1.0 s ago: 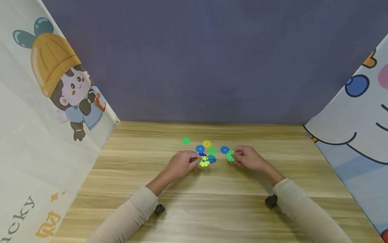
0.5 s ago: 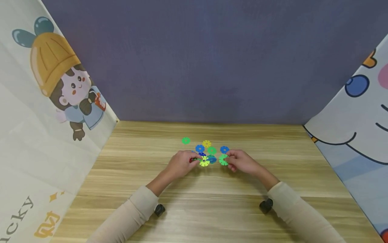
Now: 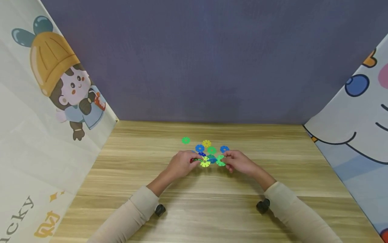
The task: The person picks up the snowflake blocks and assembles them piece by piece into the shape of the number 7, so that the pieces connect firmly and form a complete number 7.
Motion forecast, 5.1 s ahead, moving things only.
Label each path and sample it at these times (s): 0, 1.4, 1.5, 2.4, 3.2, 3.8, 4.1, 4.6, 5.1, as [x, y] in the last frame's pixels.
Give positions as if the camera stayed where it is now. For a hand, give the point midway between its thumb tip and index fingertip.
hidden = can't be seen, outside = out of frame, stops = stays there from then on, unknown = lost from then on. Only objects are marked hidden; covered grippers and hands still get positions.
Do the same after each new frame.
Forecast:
multicolored chain of snowflake blocks: [205, 162] [206, 161] [207, 162] [200, 174] stops
light green snowflake block: [221, 161] [218, 157] [218, 157] [210, 163] [207, 158] [204, 158] stops
right hand: [225, 162] [222, 158] [222, 157] [213, 163] [219, 152] [226, 144] [226, 144] stops

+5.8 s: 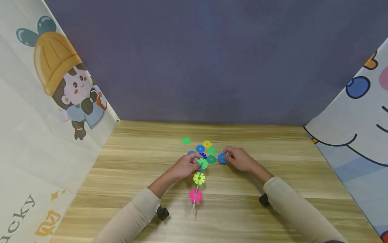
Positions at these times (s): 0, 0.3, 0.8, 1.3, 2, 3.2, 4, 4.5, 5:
blue snowflake block: [222, 159] [219, 161] [215, 163] [214, 163] [212, 162] [209, 160] stops
right hand: [226, 158] [223, 163] [219, 166] [217, 166] [214, 166] [217, 159] [214, 160] [216, 161] [217, 160]

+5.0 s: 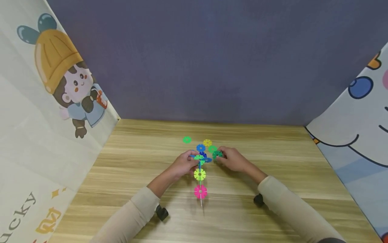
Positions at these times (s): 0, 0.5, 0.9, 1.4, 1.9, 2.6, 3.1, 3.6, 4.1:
teal snowflake block: [218, 155] [217, 158] [216, 159] [216, 158] [215, 159] [216, 161] [217, 163] [215, 161] [211, 163]
left hand: [202, 159] [201, 159] [201, 159] [201, 159] [202, 159] [204, 161] [205, 161] [211, 158] [210, 162]
right hand: [218, 159] [219, 161] [218, 162] [218, 161] [216, 160] [216, 163] [216, 164] [214, 162] [210, 161]

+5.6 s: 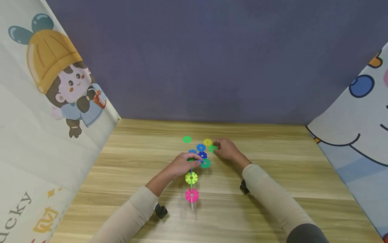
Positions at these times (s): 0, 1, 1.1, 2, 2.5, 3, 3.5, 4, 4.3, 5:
blue snowflake block: [199, 161] [200, 162] [200, 162] [199, 160] [199, 159] [199, 160] [199, 159] [194, 160] stops
green snowflake block: [213, 148] [215, 150] [215, 151] [216, 157] [215, 159] [213, 160] [212, 159] [208, 160] [207, 162] [205, 164]
right hand: [215, 148] [217, 149] [217, 149] [217, 157] [217, 161] [214, 163] [212, 162] [208, 164] [209, 165] [207, 156]

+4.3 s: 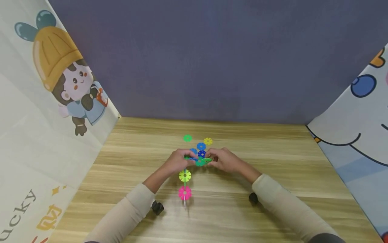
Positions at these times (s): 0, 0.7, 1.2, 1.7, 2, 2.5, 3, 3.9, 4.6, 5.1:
dark blue snowflake block: [202, 154] [202, 154] [202, 154] [203, 154] [204, 154] [205, 155] [209, 155] [213, 158] stops
right hand: [208, 163] [207, 154] [205, 155] [205, 155] [206, 155] [208, 155] [211, 155] [216, 159] stops

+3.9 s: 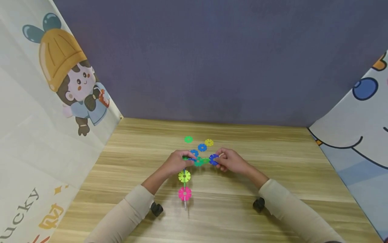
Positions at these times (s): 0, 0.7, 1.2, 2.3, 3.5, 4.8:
multicolored chain of snowflake blocks: [184, 176] [186, 176] [188, 175] [183, 174] [177, 179] [167, 178]
green snowflake block: [206, 161] [205, 159] [207, 158] [202, 155] [197, 158] [188, 158]
dark blue snowflake block: [214, 159] [213, 159] [213, 157] [208, 155] [202, 160] [193, 160]
left hand: [197, 163] [198, 162] [199, 160] [202, 156] [202, 161] [191, 161]
right hand: [217, 160] [216, 160] [217, 158] [212, 156] [205, 160] [198, 150]

